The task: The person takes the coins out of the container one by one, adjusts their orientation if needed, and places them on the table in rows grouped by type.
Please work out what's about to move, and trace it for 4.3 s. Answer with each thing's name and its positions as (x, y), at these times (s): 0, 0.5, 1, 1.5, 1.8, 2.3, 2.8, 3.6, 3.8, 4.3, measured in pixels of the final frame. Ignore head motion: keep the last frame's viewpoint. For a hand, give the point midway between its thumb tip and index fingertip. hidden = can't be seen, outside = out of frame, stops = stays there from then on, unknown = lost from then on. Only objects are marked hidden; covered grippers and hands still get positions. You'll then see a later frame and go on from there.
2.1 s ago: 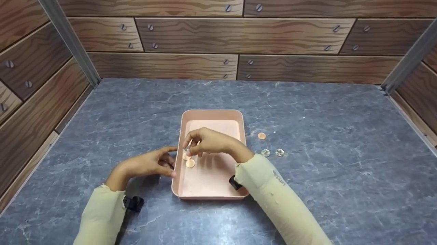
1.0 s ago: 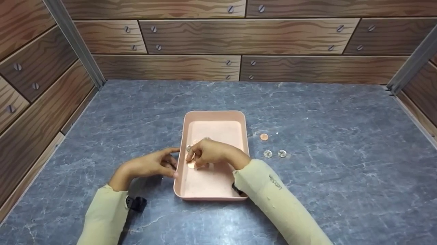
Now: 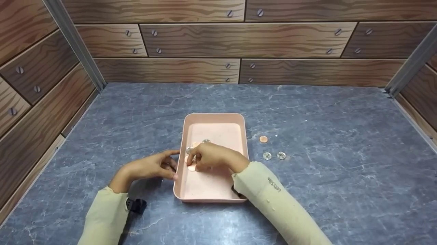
copper coin: (193, 167) (193, 168) (194, 167) (194, 167) (194, 168) (194, 167) (192, 161) (221, 141) (233, 138) (257, 133)
right hand: (202, 170) (203, 170) (203, 169) (204, 169) (205, 170) (203, 170) (202, 163) (226, 145) (236, 141) (260, 135)

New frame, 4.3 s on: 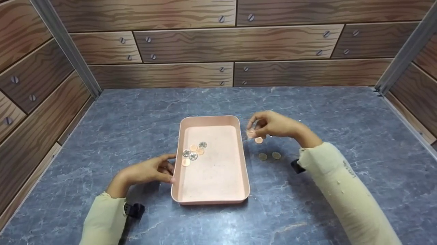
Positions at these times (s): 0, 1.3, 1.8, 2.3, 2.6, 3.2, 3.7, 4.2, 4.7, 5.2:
copper coin: (251, 134) (269, 140) stops
right hand: (255, 136) (274, 144) (275, 143) (275, 144) (278, 141) (267, 130) (243, 128) (220, 133) (210, 137) (209, 141)

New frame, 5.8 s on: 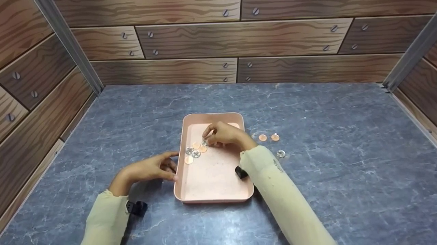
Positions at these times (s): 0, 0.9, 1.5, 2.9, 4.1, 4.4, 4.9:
silver coin: (206, 142) (205, 143) (206, 143) (207, 141) (211, 132) (222, 132) (255, 139)
right hand: (213, 144) (214, 146) (215, 147) (216, 145) (218, 135) (230, 136) (260, 143)

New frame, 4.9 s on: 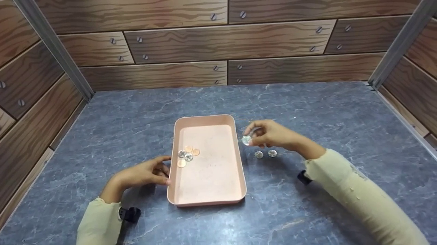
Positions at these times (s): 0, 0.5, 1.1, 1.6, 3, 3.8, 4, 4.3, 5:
silver coin: (247, 140) (270, 146) (280, 150) (284, 151) stops
right hand: (252, 144) (274, 150) (284, 153) (288, 155) (288, 154) (295, 138) (287, 135) (267, 133) (226, 130)

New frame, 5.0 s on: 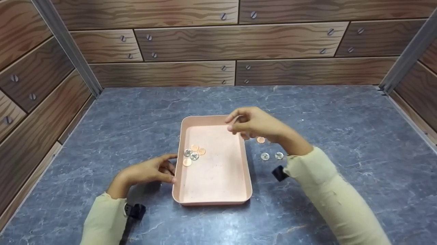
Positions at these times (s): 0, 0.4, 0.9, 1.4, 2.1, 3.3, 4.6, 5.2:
copper coin: (201, 151) (201, 151) (201, 151) (201, 151) (202, 151) (202, 152) (203, 145) (206, 135)
right hand: (233, 130) (217, 130) (208, 136) (207, 146) (208, 153) (210, 156) (210, 147) (212, 139)

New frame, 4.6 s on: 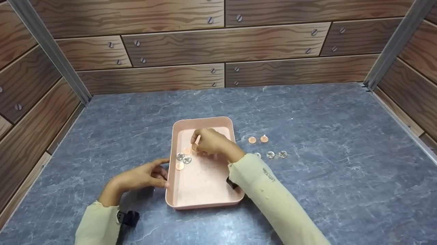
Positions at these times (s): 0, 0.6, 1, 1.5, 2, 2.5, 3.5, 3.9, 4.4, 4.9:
copper coin: (195, 148) (197, 137) (210, 137) (239, 133) (269, 134) (277, 136) stops
right hand: (202, 150) (204, 141) (216, 141) (244, 137) (273, 139) (281, 140) (281, 142) (283, 132) (269, 128) (234, 132)

